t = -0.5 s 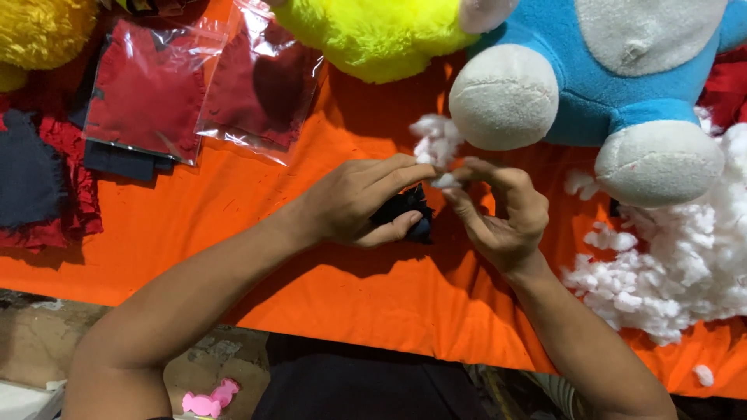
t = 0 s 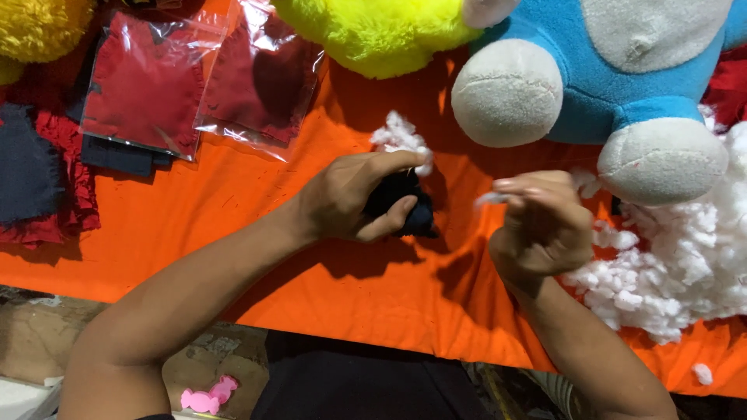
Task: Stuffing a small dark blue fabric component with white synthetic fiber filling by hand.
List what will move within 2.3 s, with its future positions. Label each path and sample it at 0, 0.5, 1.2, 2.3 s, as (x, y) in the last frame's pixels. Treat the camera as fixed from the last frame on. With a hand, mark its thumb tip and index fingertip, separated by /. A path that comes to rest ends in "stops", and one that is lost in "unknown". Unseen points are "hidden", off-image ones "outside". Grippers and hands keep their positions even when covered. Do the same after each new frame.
tiny tuft of white fiber: (490, 199) (443, 213) (425, 211) hidden
left hand: (412, 199)/(424, 156) (403, 199)/(406, 169) (408, 204)/(410, 176) (407, 211)/(417, 196)
right hand: (508, 200)/(525, 199) (452, 211)/(458, 213) (432, 228)/(451, 201) (418, 223)/(424, 185)

